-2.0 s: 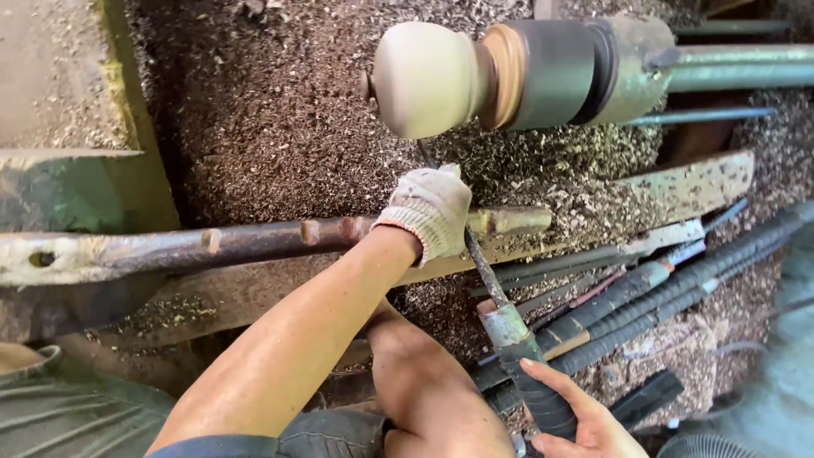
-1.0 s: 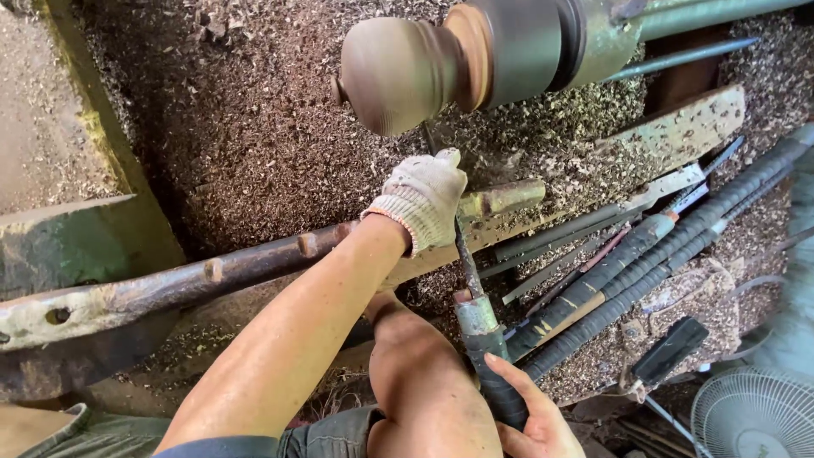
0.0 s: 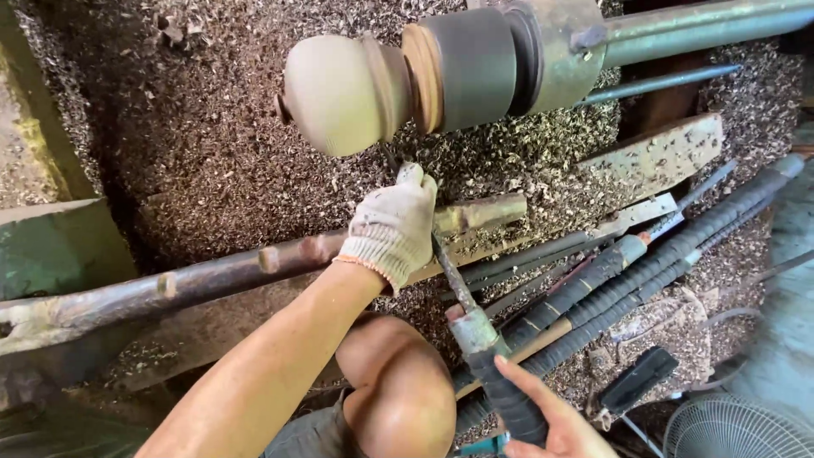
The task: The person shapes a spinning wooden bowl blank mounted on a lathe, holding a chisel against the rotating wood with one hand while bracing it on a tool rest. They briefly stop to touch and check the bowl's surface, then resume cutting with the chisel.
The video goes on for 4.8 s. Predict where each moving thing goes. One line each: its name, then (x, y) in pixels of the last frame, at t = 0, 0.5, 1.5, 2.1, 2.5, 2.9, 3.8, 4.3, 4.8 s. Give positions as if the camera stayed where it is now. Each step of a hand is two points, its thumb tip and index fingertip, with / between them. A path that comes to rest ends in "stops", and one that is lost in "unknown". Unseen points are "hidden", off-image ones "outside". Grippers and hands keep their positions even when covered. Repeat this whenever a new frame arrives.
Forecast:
long chisel with black wrapped handle and silver ferrule: (486, 358) (479, 362) (486, 357) (472, 361) (486, 359) (476, 362) (479, 360) (494, 374) (479, 369)
left hand: (413, 229)/(424, 200) (417, 225)/(429, 197) (415, 231)/(427, 194) (417, 224)/(433, 190) (419, 225)/(430, 192) (416, 225)/(434, 187) (417, 225)/(433, 184) (432, 209)/(440, 173) (416, 240)/(425, 217)
right hand: (509, 451)/(501, 369) (493, 455)/(488, 380) (504, 451)/(493, 379) (484, 452)/(479, 383) (502, 448)/(489, 374) (488, 451)/(484, 382) (493, 446)/(487, 381) (537, 457)/(544, 377) outside/(514, 380)

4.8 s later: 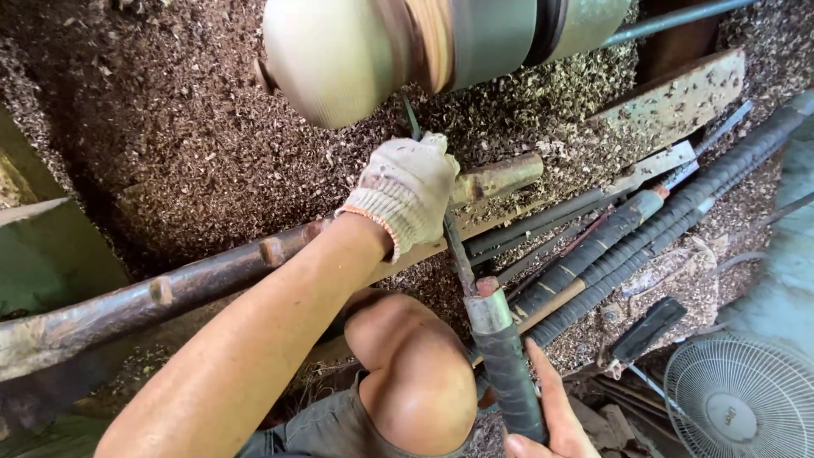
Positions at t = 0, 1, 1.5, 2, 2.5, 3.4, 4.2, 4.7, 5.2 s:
long chisel with black wrapped handle and silver ferrule: (496, 341) (490, 340) (490, 339) (510, 331) (496, 336) (512, 329) (531, 319) (504, 332) (496, 335)
right hand: (509, 435)/(529, 349) (490, 436)/(516, 351) (495, 433)/(514, 348) (523, 432)/(537, 340) (500, 431)/(522, 345) (525, 426)/(545, 343) (553, 408)/(566, 325) (509, 427)/(529, 342) (498, 433)/(522, 348)

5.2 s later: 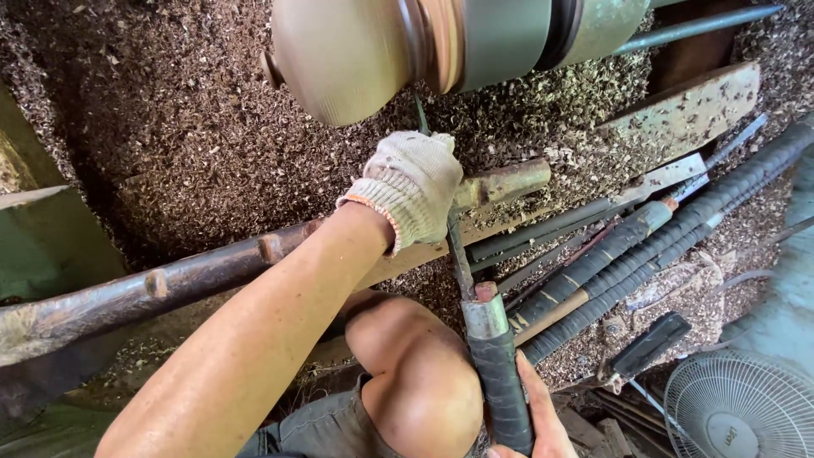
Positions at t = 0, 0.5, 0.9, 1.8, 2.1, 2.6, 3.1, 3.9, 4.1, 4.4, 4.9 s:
long chisel with black wrapped handle and silver ferrule: (491, 345) (491, 343) (502, 338) (494, 345) (491, 345) (490, 344) (499, 341) (527, 329) (519, 370) (705, 401) (709, 313)
left hand: (427, 219)/(427, 183) (427, 220)/(425, 187) (433, 214)/(429, 186) (431, 218)/(432, 188) (430, 219)/(429, 187) (428, 224)/(429, 189) (432, 220)/(429, 189) (446, 205)/(481, 152) (453, 76)/outside (433, 53)/outside (382, 89)/outside
right hand: (490, 444)/(517, 357) (489, 439)/(514, 354) (504, 437)/(530, 351) (494, 447)/(520, 354) (490, 444)/(518, 355) (487, 440)/(512, 353) (506, 436)/(519, 348) (542, 437)/(556, 345) (516, 440)/(548, 387) outside/(704, 422) (653, 354)/(669, 324)

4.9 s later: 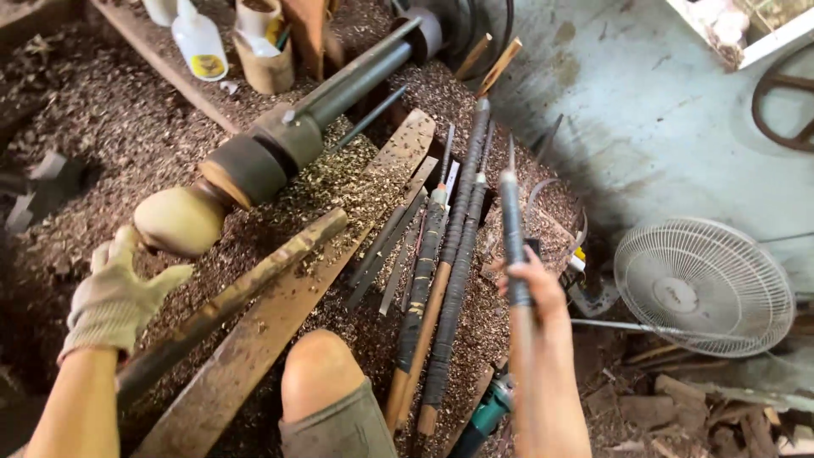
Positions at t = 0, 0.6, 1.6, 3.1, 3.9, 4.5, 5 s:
long chisel with black wrapped handle and silver ferrule: (513, 223) (485, 212) stops
chisel with worn black tape and orange wood patches: (431, 235) (427, 232) hidden (316, 284) (311, 305) (300, 318) (296, 303)
left hand: (189, 272)/(120, 224) (162, 381)/(105, 343) (180, 241)/(136, 197) (252, 286)/(242, 280) (256, 290)/(244, 277) (255, 291)/(241, 275) (250, 296)/(241, 281)
right hand: (509, 271)/(507, 248) (406, 299)/(428, 257) unknown

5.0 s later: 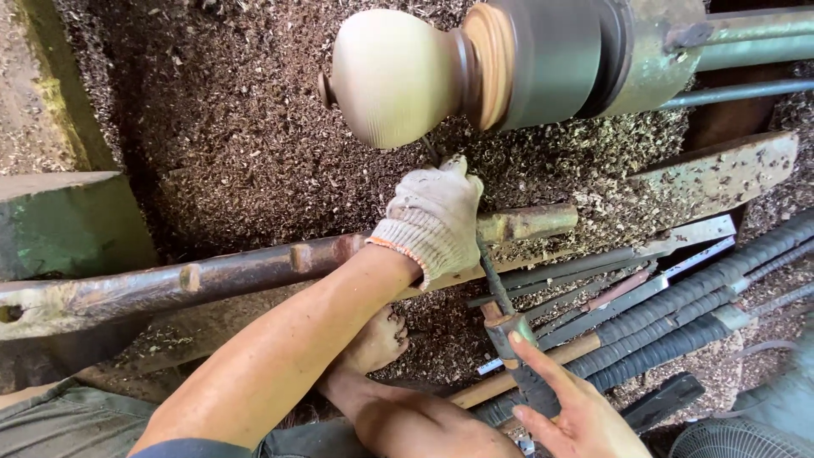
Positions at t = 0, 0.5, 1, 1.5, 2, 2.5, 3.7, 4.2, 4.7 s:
chisel with worn black tape and orange wood patches: (523, 363) (505, 367) (494, 367) (493, 365) (514, 364) (500, 363) (521, 368) (531, 383) (489, 397)
left hand: (456, 244)/(459, 209) (457, 243)/(465, 200) (453, 240)/(467, 202) (455, 240)/(466, 202) (462, 241)/(462, 208) (459, 241)/(465, 200) (456, 249)/(483, 197) (354, 311)/(395, 251) (459, 232)/(495, 198)
right hand: (517, 412)/(515, 335) (494, 414)/(501, 346) (477, 414)/(490, 347) (476, 413)/(490, 346) (504, 411)/(502, 341) (486, 411)/(492, 343) (518, 421)/(521, 342) (561, 389)/(552, 362) (500, 416)/(489, 399)

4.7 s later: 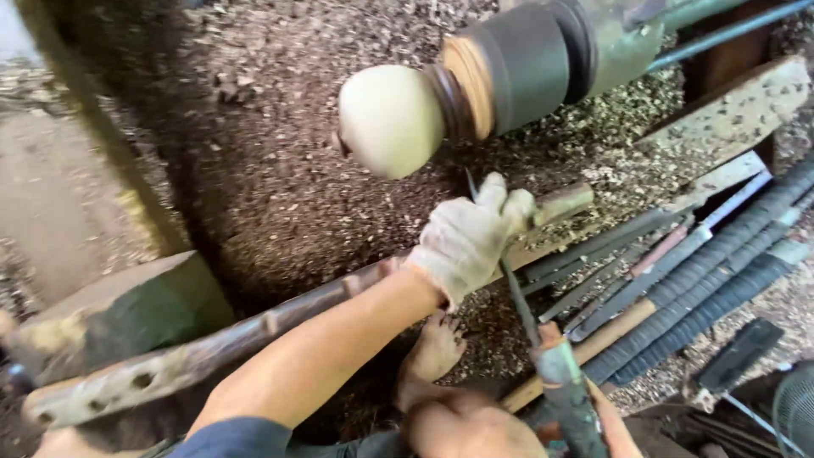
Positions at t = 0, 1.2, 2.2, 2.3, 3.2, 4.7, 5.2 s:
chisel with worn black tape and orange wood patches: (566, 393) (552, 391) (560, 379) (561, 376) (564, 369) (558, 378) (586, 397)
left hand: (492, 241)/(519, 202) (499, 227)/(520, 193) (499, 231)/(521, 192) (498, 231)/(517, 195) (501, 232)/(512, 200) (497, 232)/(509, 201) (499, 222)/(530, 174)
right hand: (587, 409)/(572, 393) (565, 389)/(546, 384) (577, 377)/(550, 376) (583, 375)/(555, 369) (586, 383)/(559, 378) (577, 373)/(556, 371) (603, 428)/(600, 392)

